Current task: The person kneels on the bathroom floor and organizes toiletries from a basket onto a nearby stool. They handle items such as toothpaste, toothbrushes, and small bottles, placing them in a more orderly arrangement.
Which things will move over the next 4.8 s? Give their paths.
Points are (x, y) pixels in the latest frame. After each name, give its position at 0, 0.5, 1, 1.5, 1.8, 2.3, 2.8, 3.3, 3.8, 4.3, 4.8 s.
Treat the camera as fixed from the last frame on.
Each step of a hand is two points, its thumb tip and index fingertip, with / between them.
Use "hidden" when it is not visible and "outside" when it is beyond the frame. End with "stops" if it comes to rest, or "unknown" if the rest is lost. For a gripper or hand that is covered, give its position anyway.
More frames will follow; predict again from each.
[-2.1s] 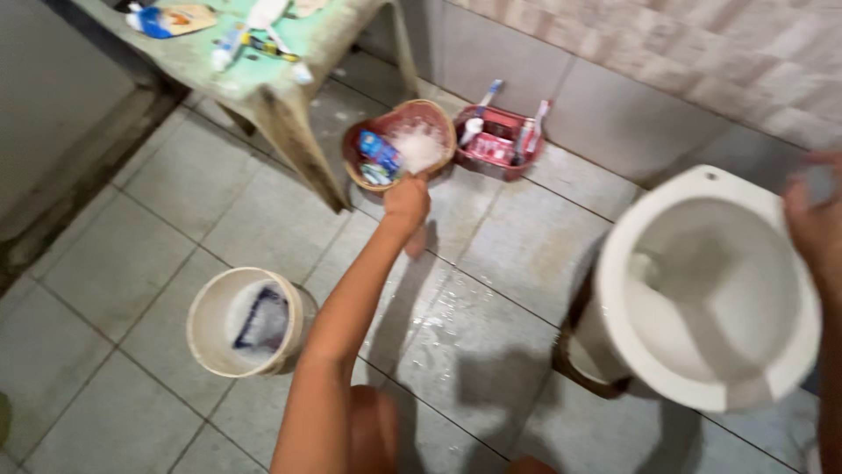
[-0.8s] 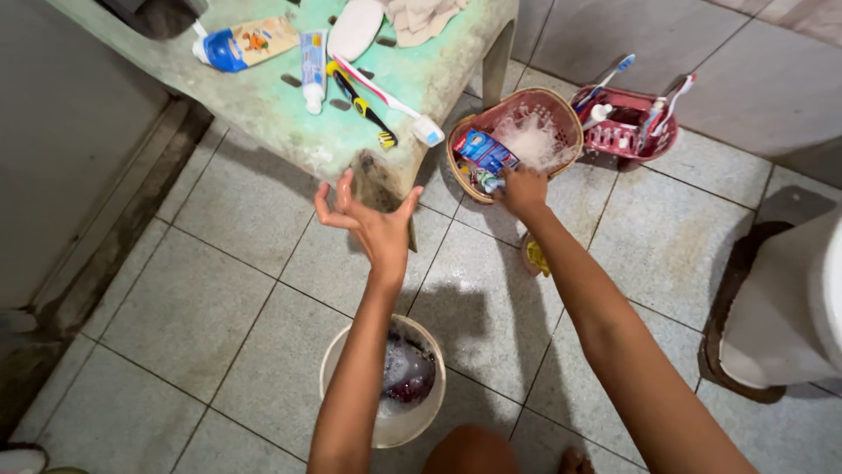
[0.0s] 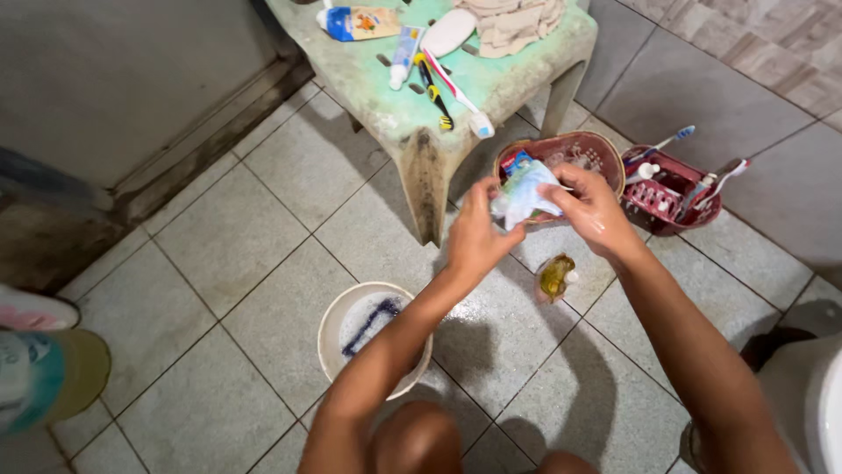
oval red basket with tan rim: (563, 171) (563, 171) (563, 171) (563, 171) (563, 171) (563, 171) (565, 192) (566, 214) (547, 219) stops
white and blue detergent packet: (528, 192) (322, 30) (339, 32) (340, 35) (335, 32) (340, 44) stops
beige cloth with dark stripes: (513, 22) (513, 22) outside (409, 8) stops
plain green sachet: hidden outside outside outside (485, 12) (505, 55) stops
blue and red Colgate sachet: (516, 162) (516, 162) (516, 162) (516, 162) (516, 162) (516, 162) (516, 162) (516, 162) (583, 178) (517, 42) (452, 44)
white mesh bath puff: (568, 183) (568, 183) (568, 183) (568, 183) (568, 183) (568, 183) (568, 183) (568, 183) (550, 227) (578, 179) outside
left hand: (522, 223)/(494, 177) (357, 53)/(304, 43) (374, 57)/(327, 60) (375, 61)/(332, 63) (369, 60)/(328, 63) (367, 63)/(330, 65) (522, 249)/(528, 234) (508, 194)/(516, 170) (563, 178)/(580, 161) (483, 11)/(476, 6) (423, 27)/(419, 20)
right hand: (544, 189)/(536, 190) (514, 72)/(503, 57) outside (504, 8)/outside (490, 31)/(500, 1) (564, 77)/(566, 74) (553, 241)/(553, 242) (557, 264)/(548, 250) (563, 244)/(563, 208) (599, 193)/(610, 165) (549, 3)/outside

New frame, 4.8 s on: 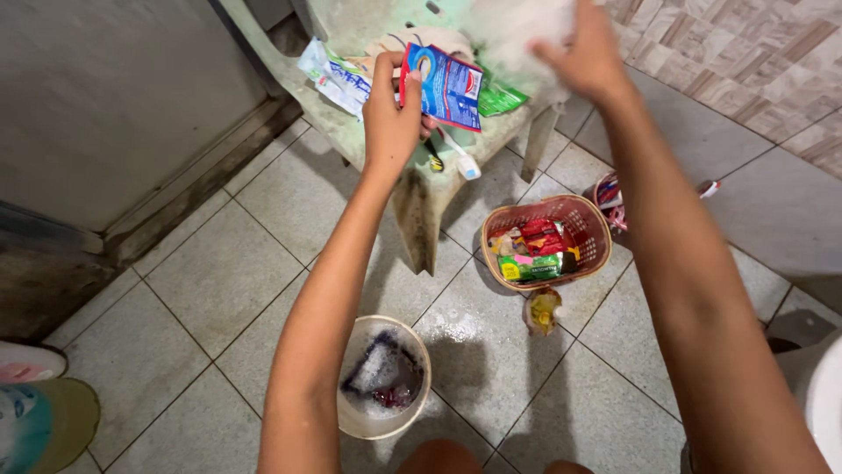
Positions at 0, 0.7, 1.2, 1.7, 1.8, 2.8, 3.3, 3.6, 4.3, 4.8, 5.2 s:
blue and red Colgate sachet: (443, 87) (464, 67) (409, 148) (418, 141) (416, 138) (421, 136) (414, 135) (416, 135) (417, 138) (414, 140) (410, 135)
white mesh bath puff: (520, 33) (540, 66) stops
dark red sachet: (543, 237) (543, 237) (543, 237) (540, 242) (539, 242) (615, 90) (414, 55) (357, 45) stops
green and yellow Palmolive sachet: (530, 267) (530, 267) (530, 267) (530, 267) (530, 267) (530, 267) (530, 267) (530, 267) (528, 278) (557, 252) (564, 228)
green and white Sunsilk sachet: hidden hidden hidden hidden hidden (544, 231) (544, 231) (544, 231) (544, 231) (550, 223) (589, 199)
left hand: (416, 73)/(413, 66) (459, 100)/(443, 96) (371, 165)/(375, 152) (383, 166)/(401, 138) (406, 170)/(418, 146) (406, 105)/(393, 76) (400, 106)/(386, 80) (401, 107)/(388, 82) (407, 115)/(392, 95) (402, 114)/(388, 97) (522, 248)/(511, 231)
right hand: (531, 47)/outside (481, 104)/(476, 88) (581, 159)/(577, 142) (544, 261)/(547, 247) (541, 252)/(554, 235) (642, 106)/(638, 87) (456, 67)/(464, 66) (458, 70)/(464, 65) (547, 268)/(557, 238) (573, 236)/(578, 222) (593, 229)/(603, 221)

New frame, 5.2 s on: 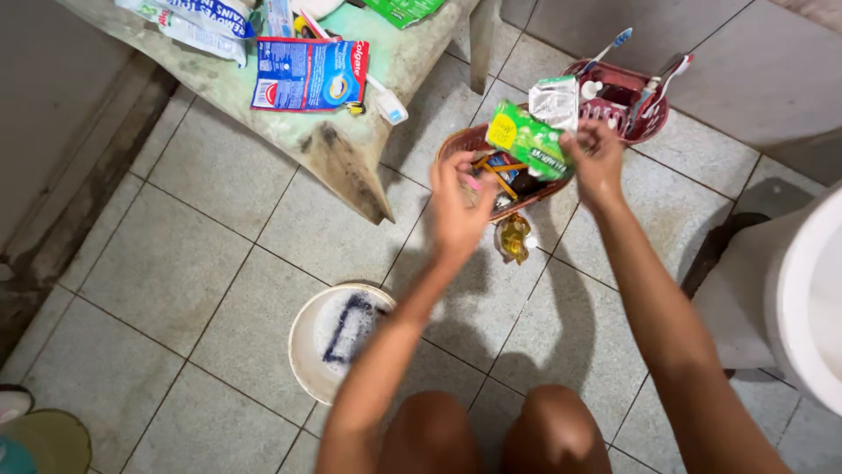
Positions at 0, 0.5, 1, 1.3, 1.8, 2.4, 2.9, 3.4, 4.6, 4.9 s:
green and yellow Palmolive sachet: (529, 141) (508, 172) (522, 157) (584, 138) outside hidden hidden hidden hidden hidden
green and white Sunsilk sachet: (554, 103) (538, 139) (559, 133) (555, 185) (827, 191) outside (759, 186) outside (393, 9) (393, 9)
left hand: (483, 180)/(468, 161) (497, 151)/(500, 147) (521, 146)/(527, 150) (567, 154)/(565, 149) (796, 199)/(821, 176) outside (743, 180)/(754, 152) (409, 20)/outside (477, 184)/(457, 154) (462, 206)/(444, 179)
right hand: (561, 136)/(572, 124) (530, 186)/(536, 178) (536, 195)/(541, 193) (605, 168)/(600, 168) outside outside (816, 176)/(816, 153) (566, 76)/(568, 49) (563, 184)/(563, 174) (533, 190)/(540, 180)

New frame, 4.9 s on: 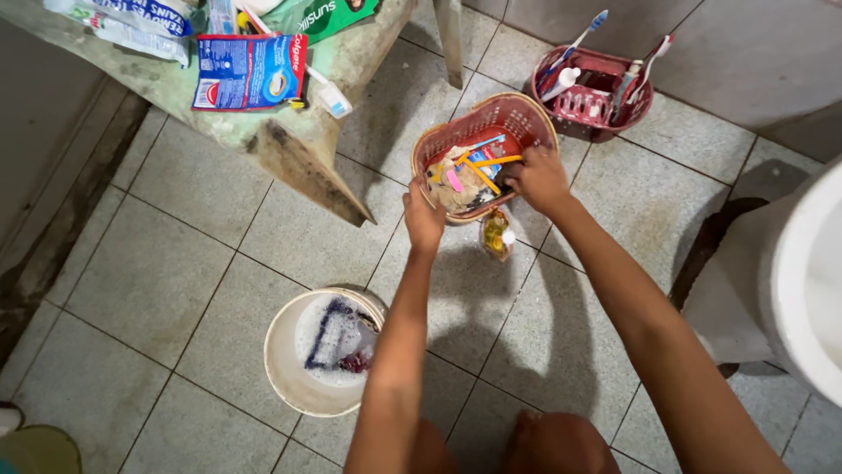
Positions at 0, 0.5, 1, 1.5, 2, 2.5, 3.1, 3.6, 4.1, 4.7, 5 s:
oval red basket with tan rim: (484, 157) (482, 158) (477, 157) (477, 157) (477, 157) (477, 157) (477, 157) (478, 155) (479, 166) (464, 193) (446, 204)
bunch of yellow razors: (488, 167) (500, 160) (482, 139) (488, 150) (438, 148) (211, 38) (227, 87) (200, 79) stops
yellow bottle with white cap: (497, 234) (497, 234) (497, 234) (497, 234) (497, 234) (497, 234) (497, 234) (501, 243) (503, 250) (500, 25) hidden
left hand: (438, 205)/(419, 178) (442, 212)/(421, 185) (465, 171)/(481, 177) (461, 164)/(465, 150) (457, 158)/(457, 143) (202, 53)/(206, 23) (198, 94)/(196, 39) (451, 228)/(460, 211) (458, 235)/(464, 225) (462, 258)/(470, 246) (444, 269)/(445, 248)
right hand: (512, 185)/(518, 175) (482, 179)/(483, 159) (498, 137)/(488, 131) (522, 154)/(511, 132) (465, 176)/(460, 150) (499, 174)/(497, 145) (532, 199)/(518, 181) (506, 258)/(509, 225) (507, 241)/(519, 237) outside outside

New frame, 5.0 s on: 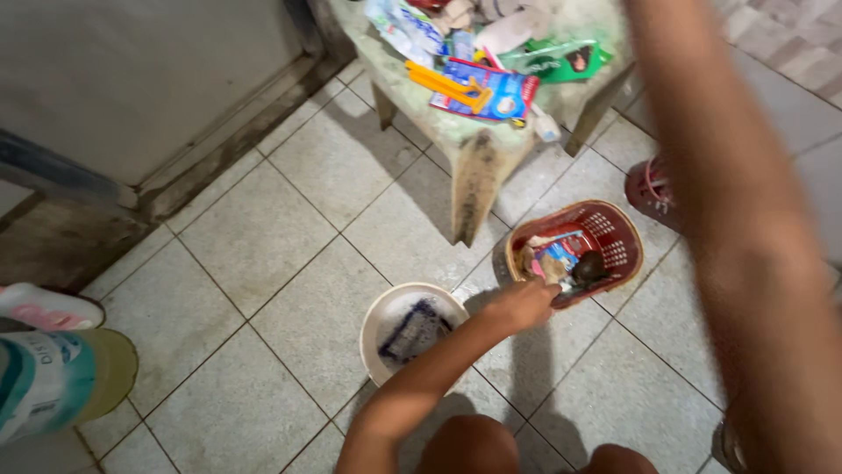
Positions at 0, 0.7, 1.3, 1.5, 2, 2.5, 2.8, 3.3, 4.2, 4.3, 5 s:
oval red basket with tan rim: (574, 253) (585, 268) (590, 267) (586, 265) (588, 266) (595, 273) stops
stained tan rag: (542, 266) (542, 266) (540, 290) (538, 287) (592, 253) (653, 232) (564, 204) (504, 224) (406, 328) (411, 341) (403, 319)
left hand: (552, 310)/(556, 292) (538, 268)/(556, 248) (521, 281)/(531, 263) (517, 280)/(527, 265) (531, 281)/(538, 257) (592, 247)/(600, 222) (552, 197)/(547, 181) (486, 207)/(479, 184) (401, 310)/(398, 282) (406, 311)/(402, 280) (415, 332)/(416, 328)
right hand: (518, 2)/(519, 9) (612, 149)/(605, 141) (557, 304)/(560, 283) (555, 297)/(558, 286) (634, 230)/(627, 232) (724, 211)/(721, 199) (634, 264)/(628, 253) (602, 278)/(597, 267) (592, 290)/(586, 278) (595, 292)/(589, 280) (608, 301)/(603, 289)

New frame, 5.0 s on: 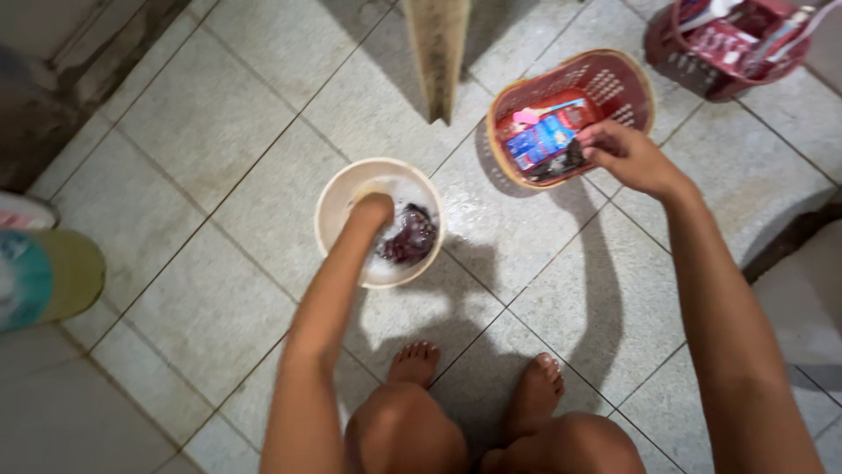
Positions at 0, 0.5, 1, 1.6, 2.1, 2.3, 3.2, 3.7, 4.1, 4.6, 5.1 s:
blue and red Colgate sachet: (546, 136) (546, 136) (546, 127) (595, 64) (558, 57) (575, 62) (716, 108) outside outside hidden hidden
left hand: (384, 212)/(385, 208) (504, 146)/(506, 135) (515, 135)/(520, 118) (554, 109)/(555, 98) (533, 99)/(533, 87) (544, 107)/(546, 94) (617, 115)/(614, 97) (565, 28)/(561, 8) outside outside outside
right hand: (589, 153)/(583, 141) (556, 141)/(560, 130) (542, 133)/(560, 113) (586, 96)/(592, 75) (552, 116)/(555, 109) (568, 107)/(564, 105) (665, 116)/(652, 107) (631, 134)/(629, 127) outside (632, 5)/outside (647, 123)/(644, 121)

